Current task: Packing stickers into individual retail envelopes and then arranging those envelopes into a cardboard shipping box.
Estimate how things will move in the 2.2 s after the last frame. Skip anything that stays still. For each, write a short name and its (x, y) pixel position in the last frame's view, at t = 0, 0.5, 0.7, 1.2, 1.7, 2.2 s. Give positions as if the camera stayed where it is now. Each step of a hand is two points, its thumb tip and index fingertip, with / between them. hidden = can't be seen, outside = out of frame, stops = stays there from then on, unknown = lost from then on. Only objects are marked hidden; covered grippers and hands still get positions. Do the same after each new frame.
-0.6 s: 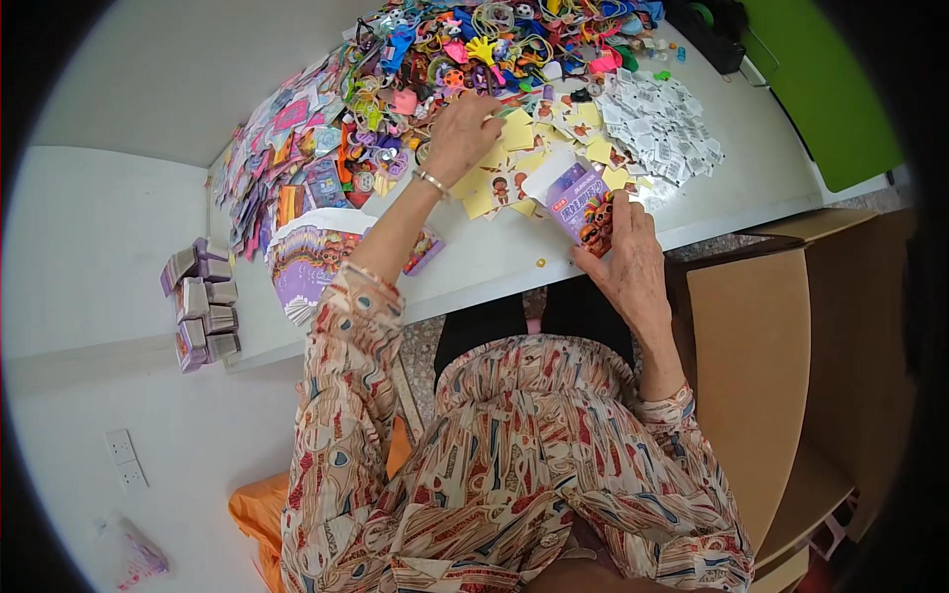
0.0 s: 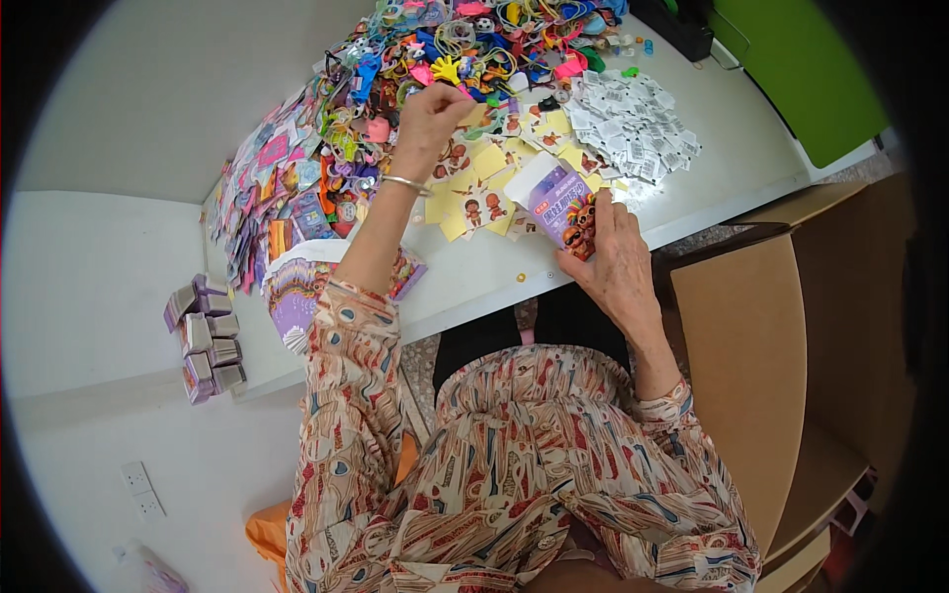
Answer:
purple retail envelope box: (564, 206) (567, 208) (579, 215) (595, 218) stops
yellow-backed sticker: (473, 114) (550, 166) hidden hidden hidden hidden
left hand: (474, 104)/(469, 105) (542, 156)/(535, 148) (561, 173)/(559, 167) (569, 124)/(577, 117) (578, 102)/(578, 98) (602, 136)/(593, 128)
right hand: (568, 258)/(605, 190) (562, 252)/(603, 193) (572, 256)/(611, 208) (589, 261)/(630, 224) stops

